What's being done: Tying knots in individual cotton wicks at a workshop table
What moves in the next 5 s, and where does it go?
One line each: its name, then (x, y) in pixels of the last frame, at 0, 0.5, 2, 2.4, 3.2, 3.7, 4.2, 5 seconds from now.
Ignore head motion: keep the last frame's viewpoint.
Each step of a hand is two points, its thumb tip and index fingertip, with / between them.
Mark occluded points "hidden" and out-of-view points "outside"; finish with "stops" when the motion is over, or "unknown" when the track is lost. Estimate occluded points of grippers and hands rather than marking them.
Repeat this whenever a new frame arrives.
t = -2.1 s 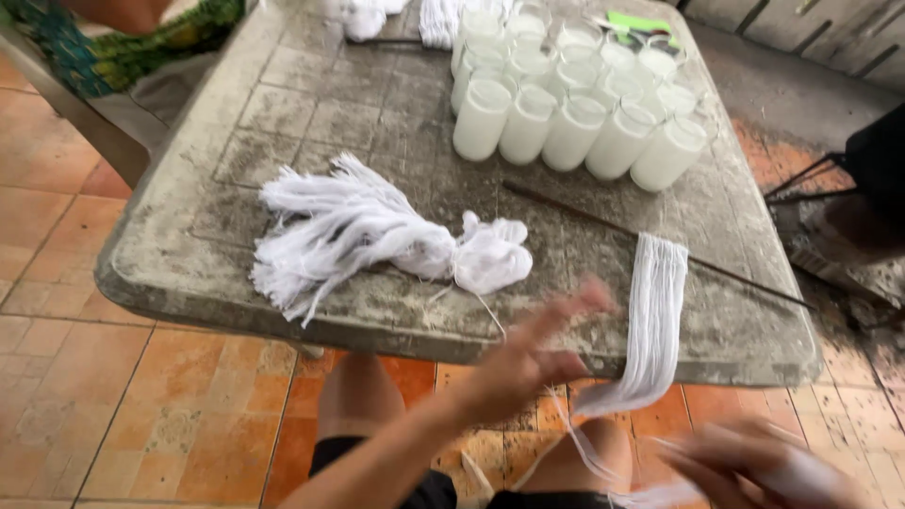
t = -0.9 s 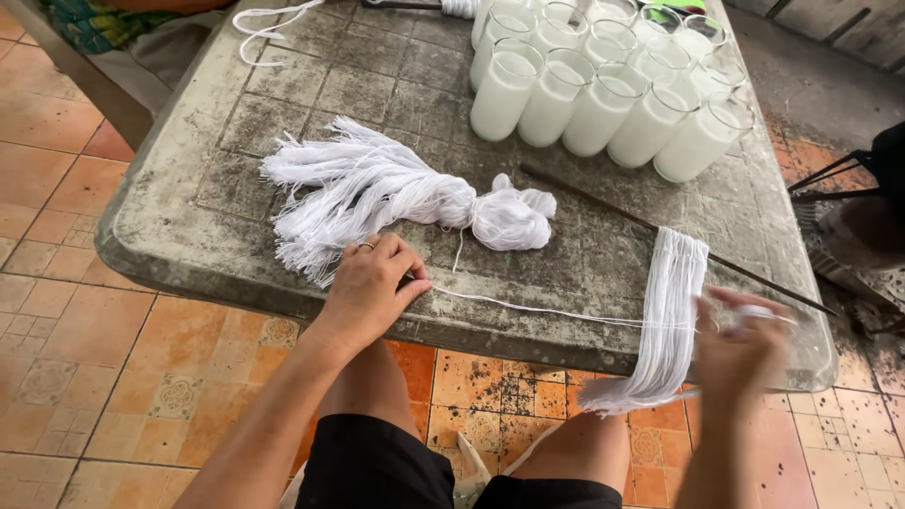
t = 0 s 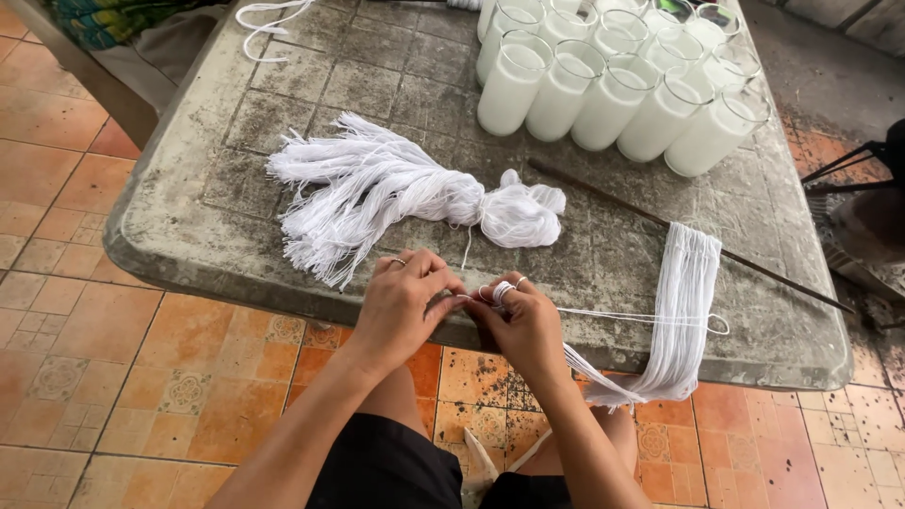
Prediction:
small bunch of knotted white wicks: (505, 294) (511, 290) (577, 343) (681, 374) (749, 400) (591, 346) (615, 371) (605, 357)
single white cotton wick: (587, 312) (594, 314) (633, 340) (599, 323) (475, 345) (525, 351) (508, 378) (552, 361)
left hand: (465, 296)/(455, 290) (469, 285)/(463, 283) (525, 343)/(536, 301) (478, 353)/(493, 367) (434, 311)/(438, 302) (524, 373)/(513, 369) (536, 388)/(542, 379) (548, 373)/(539, 361)
right hand: (468, 305)/(475, 296) (475, 304)/(481, 296) (521, 354)/(529, 340) (708, 305)/(715, 323) outside/(866, 414) (532, 357)/(533, 346) (561, 390)/(556, 390) (550, 366)/(557, 364)

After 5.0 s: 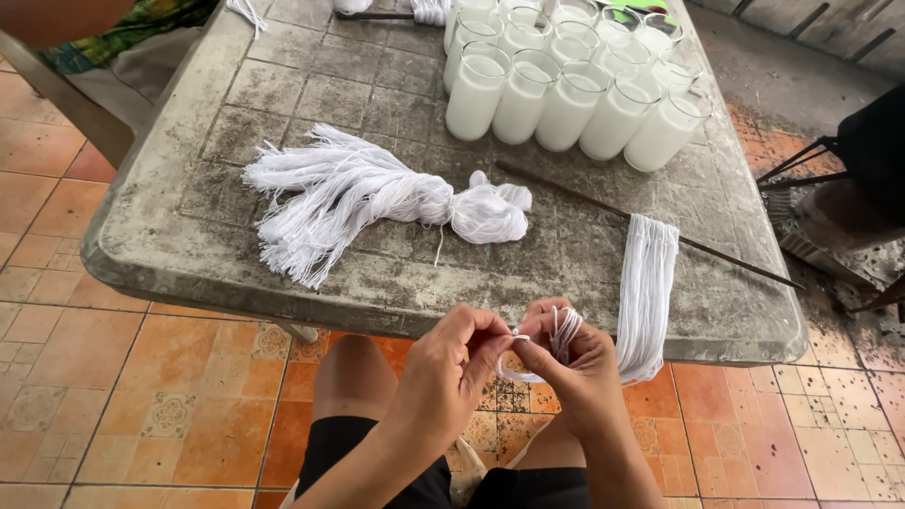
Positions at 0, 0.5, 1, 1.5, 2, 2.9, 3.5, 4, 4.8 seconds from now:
small bunch of knotted white wicks: (566, 331) (558, 338) (545, 341) (544, 333) (563, 365) (537, 343) (538, 349) (522, 344) (539, 336)
single white cotton wick: (516, 336) (512, 342) (492, 341) (497, 337) (502, 342) (487, 336) (492, 330) (504, 351) (495, 336)
left hand: (511, 345)/(503, 335) (505, 345)/(505, 347) (478, 331)/(478, 342) (486, 340)/(485, 347) (492, 360)/(480, 373) (478, 341)/(466, 350) (483, 344)/(484, 351) (499, 353)/(496, 346) (491, 337)/(482, 331)
right hand: (516, 343)/(522, 341) (513, 352)/(515, 352) (516, 349)/(513, 357) (491, 351)/(502, 353) (506, 343)/(510, 339) (494, 343)/(492, 348) (490, 335)/(497, 335) (541, 322)/(504, 345) (499, 345)/(498, 351)

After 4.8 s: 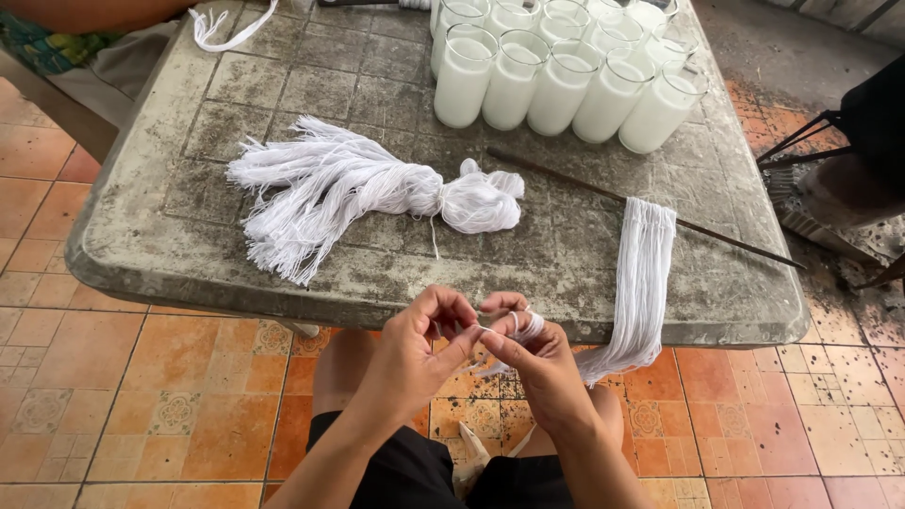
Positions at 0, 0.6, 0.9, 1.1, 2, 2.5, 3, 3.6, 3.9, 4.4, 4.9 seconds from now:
small bunch of knotted white wicks: (530, 327) (509, 331) (499, 352) (554, 369) (531, 212) (585, 245) (643, 296) (704, 350) (697, 349) (696, 351) (705, 348)
single white cotton wick: hidden hidden hidden hidden hidden (512, 227) (527, 251) (541, 273) (543, 274) (543, 275) (534, 266)
left hand: (480, 330)/(471, 324) (517, 359)/(514, 330) (481, 419)/(489, 433) (449, 492)/(434, 499) (469, 216)/(461, 207) (485, 236)/(487, 195) (491, 236)/(503, 196) (399, 262)/(395, 247) (386, 257)/(382, 250) (402, 262)/(389, 248) (372, 250)/(359, 250)
right hand: (490, 337)/(489, 343) (490, 317)/(459, 309) (500, 304)/(460, 306) (597, 279)/(559, 294) (490, 214)/(500, 206) (544, 236)/(558, 236) unknown

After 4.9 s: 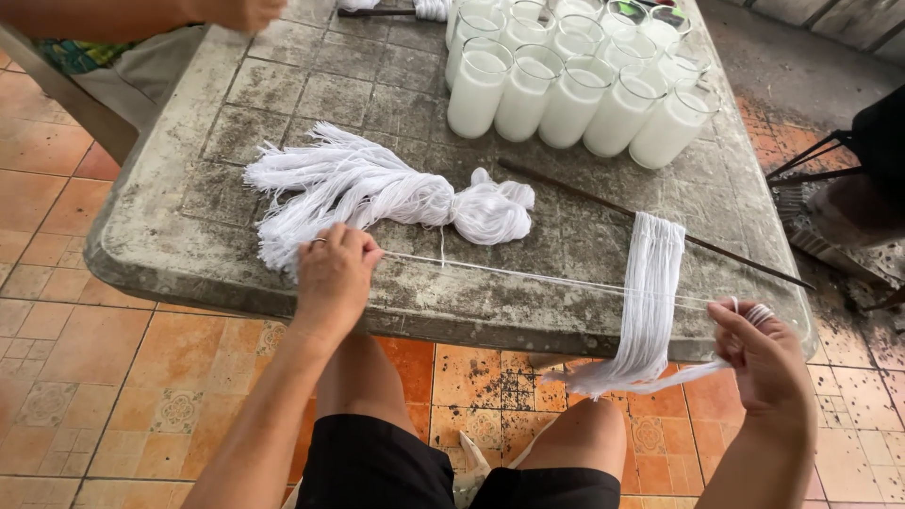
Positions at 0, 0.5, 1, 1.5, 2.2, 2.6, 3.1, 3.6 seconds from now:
small bunch of knotted white wicks: (714, 366) (690, 360) (702, 357) (632, 310) (601, 308) (597, 342) (599, 324) (574, 335)
single white cotton wick: (544, 279) (524, 297) (514, 304) (421, 309) (449, 316) (440, 347) (497, 343) (412, 337)
left hand: (384, 258)/(372, 258) (370, 233)/(369, 224) (355, 246)/(359, 226) (564, 320)/(570, 290) (510, 338)/(509, 339) (520, 350)/(517, 343) (545, 397)/(527, 402) (518, 330)/(510, 329)
right hand: (714, 308)/(726, 314) (670, 302)/(676, 306) (692, 296)/(704, 300) (566, 311)/(573, 310) (534, 316)/(540, 312) (535, 361)/(538, 366) (542, 323)/(543, 323) (532, 350)/(533, 348)

